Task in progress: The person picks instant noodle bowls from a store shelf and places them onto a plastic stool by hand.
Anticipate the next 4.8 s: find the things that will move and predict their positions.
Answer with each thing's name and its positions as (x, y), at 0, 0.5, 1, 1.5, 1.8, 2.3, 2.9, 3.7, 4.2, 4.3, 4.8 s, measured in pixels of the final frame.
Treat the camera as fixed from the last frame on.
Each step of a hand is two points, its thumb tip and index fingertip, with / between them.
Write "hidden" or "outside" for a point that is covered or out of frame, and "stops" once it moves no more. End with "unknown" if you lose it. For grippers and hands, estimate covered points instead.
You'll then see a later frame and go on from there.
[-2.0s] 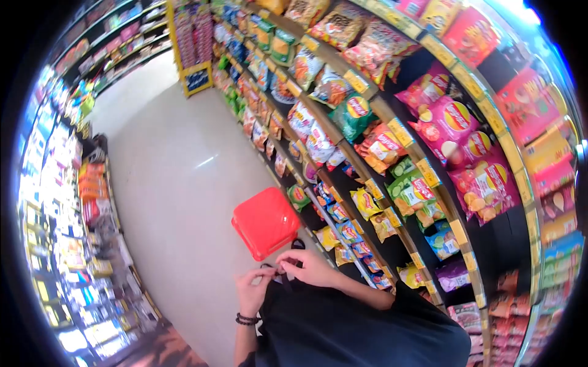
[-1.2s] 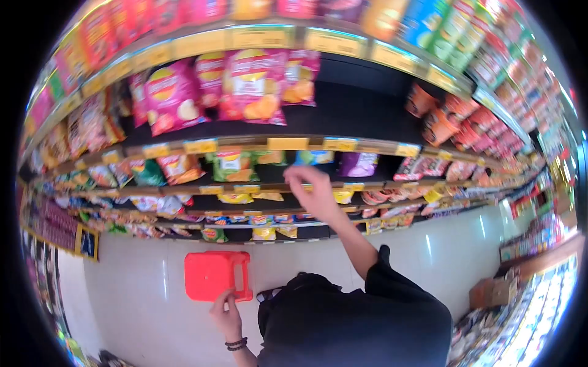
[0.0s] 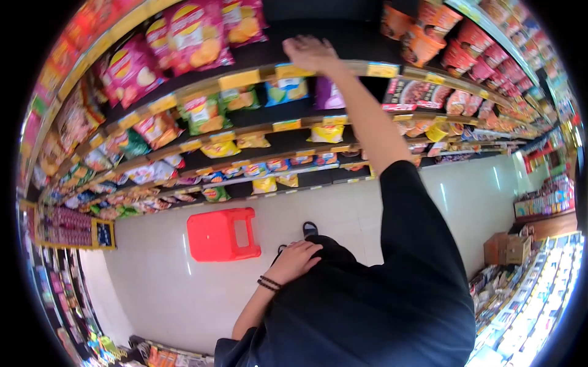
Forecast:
left hand: (318, 258)/(318, 247) (255, 283)/(254, 280) (259, 282)/(260, 279) (258, 279)/(258, 276) (256, 281)/(257, 277) (267, 271)/(267, 269) (269, 269)/(270, 266) (257, 276)/(257, 273) stops

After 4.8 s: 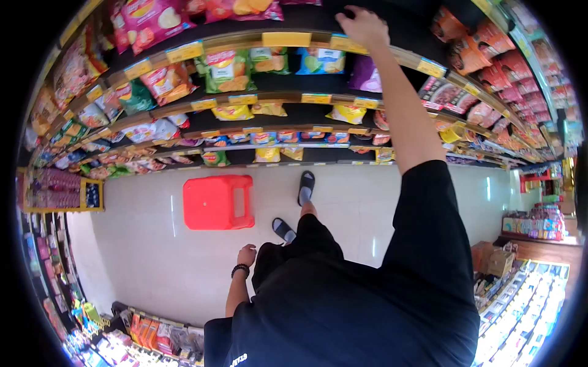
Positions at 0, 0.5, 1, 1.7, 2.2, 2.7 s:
left hand: (253, 251)/(254, 247) (257, 247)/(258, 244) (261, 247)/(262, 244) (266, 245)/(267, 242) (266, 241)/(267, 238) unknown

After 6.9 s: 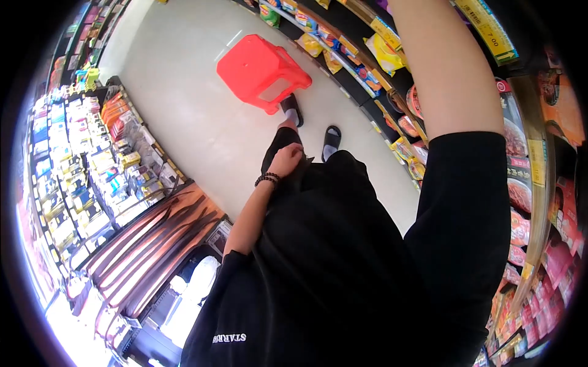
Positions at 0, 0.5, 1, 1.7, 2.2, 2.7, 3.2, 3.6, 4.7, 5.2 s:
red and teal instant noodle bowl: (415, 101) (415, 101) (415, 101) (415, 101) (415, 101) (422, 113) (415, 118) (369, 108) (276, 81) (276, 71)

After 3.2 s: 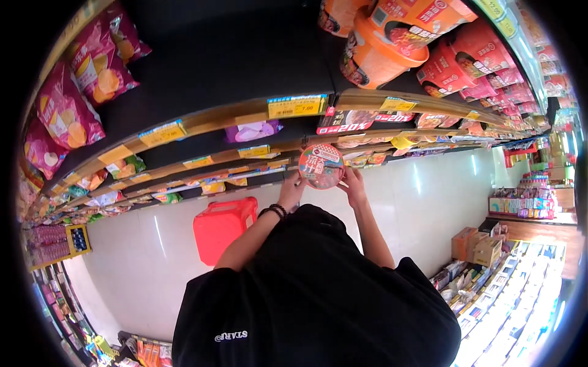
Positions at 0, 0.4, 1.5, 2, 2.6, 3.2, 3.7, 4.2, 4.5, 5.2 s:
red and teal instant noodle bowl: (321, 165) (297, 195) (233, 238) (224, 231) (201, 231) stops
red and teal instant noodle bowl: hidden (308, 142) (308, 142) (308, 142) (308, 142) (308, 142) (309, 137) (284, 182) (248, 232) (212, 258)
left hand: (306, 179)/(305, 173) (277, 204)/(277, 193) (227, 254)/(228, 251) (225, 245)/(224, 245) (216, 248)/(212, 247) (274, 192)/(271, 185) (302, 151)/(292, 147) (276, 198)/(270, 191) (247, 247)/(242, 243) (219, 268)/(218, 269)
right hand: (344, 169)/(343, 168) (312, 195)/(315, 194) (236, 229)/(235, 226) (226, 224)/(222, 219) (219, 225)/(215, 218) (314, 166)/(314, 165) (323, 140)/(322, 134) (300, 179)/(302, 180) (259, 223)/(262, 221) (217, 251)/(216, 244)

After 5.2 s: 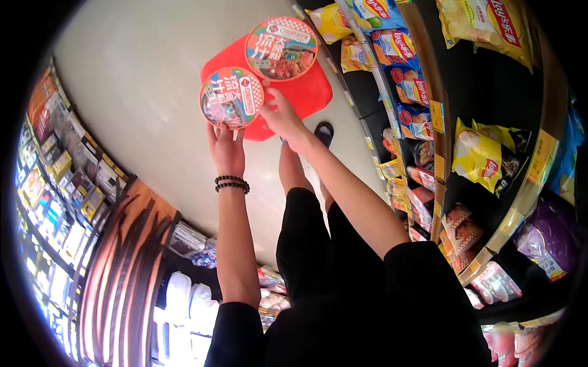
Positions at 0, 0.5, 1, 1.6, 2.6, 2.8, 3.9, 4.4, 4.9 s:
red and teal instant noodle bowl: (231, 97) (218, 78) (217, 79) stops
beige and orange instant noodle bowl: (457, 219) (457, 219) (457, 219) (457, 219) (460, 250) (416, 209) (314, 104) stops
left hand: (221, 122)/(213, 114) (215, 103)/(206, 99) (216, 104)/(210, 99) (302, 158)/(299, 144) (453, 253)/(460, 242) (401, 225)/(399, 206) (303, 133)/(289, 120) (336, 161)/(337, 155) (445, 228)/(451, 219)
right hand: (258, 105)/(266, 90) (281, 125)/(286, 114) (345, 170)/(345, 166) (424, 241)/(420, 234) (453, 265)/(457, 257) (415, 231)/(422, 221) (337, 119)/(340, 104) (363, 161)/(357, 159) (434, 231)/(433, 225)

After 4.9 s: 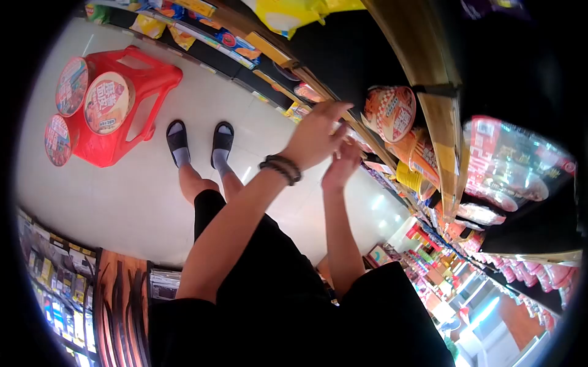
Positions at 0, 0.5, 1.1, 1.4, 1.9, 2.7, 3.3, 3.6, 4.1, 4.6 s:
beige and orange instant noodle bowl: (390, 113) (395, 115) (189, 127) (97, 178) (86, 167) (89, 160) stops
yellow instant noodle bowl: (411, 177) (411, 177) (411, 177) (411, 177) (411, 177) (411, 177) (411, 177) (411, 177) (420, 178) (377, 129)
left hand: (346, 124)/(348, 106) (384, 129)/(378, 111) (179, 162)/(172, 136) (103, 201)/(100, 185) (96, 188)/(94, 179) (95, 183)/(96, 176) (162, 171)/(168, 163) (343, 174)/(348, 162) (420, 183)/(434, 155) (365, 182)/(351, 121)
right hand: (354, 144)/(349, 137) (397, 136)/(401, 129) (233, 146)/(241, 127) (129, 182)/(129, 165) (99, 165)/(100, 153) (115, 161)/(114, 154) (314, 159)/(311, 151) (427, 199)/(426, 187) (436, 194)/(438, 181) (394, 182)/(392, 166)

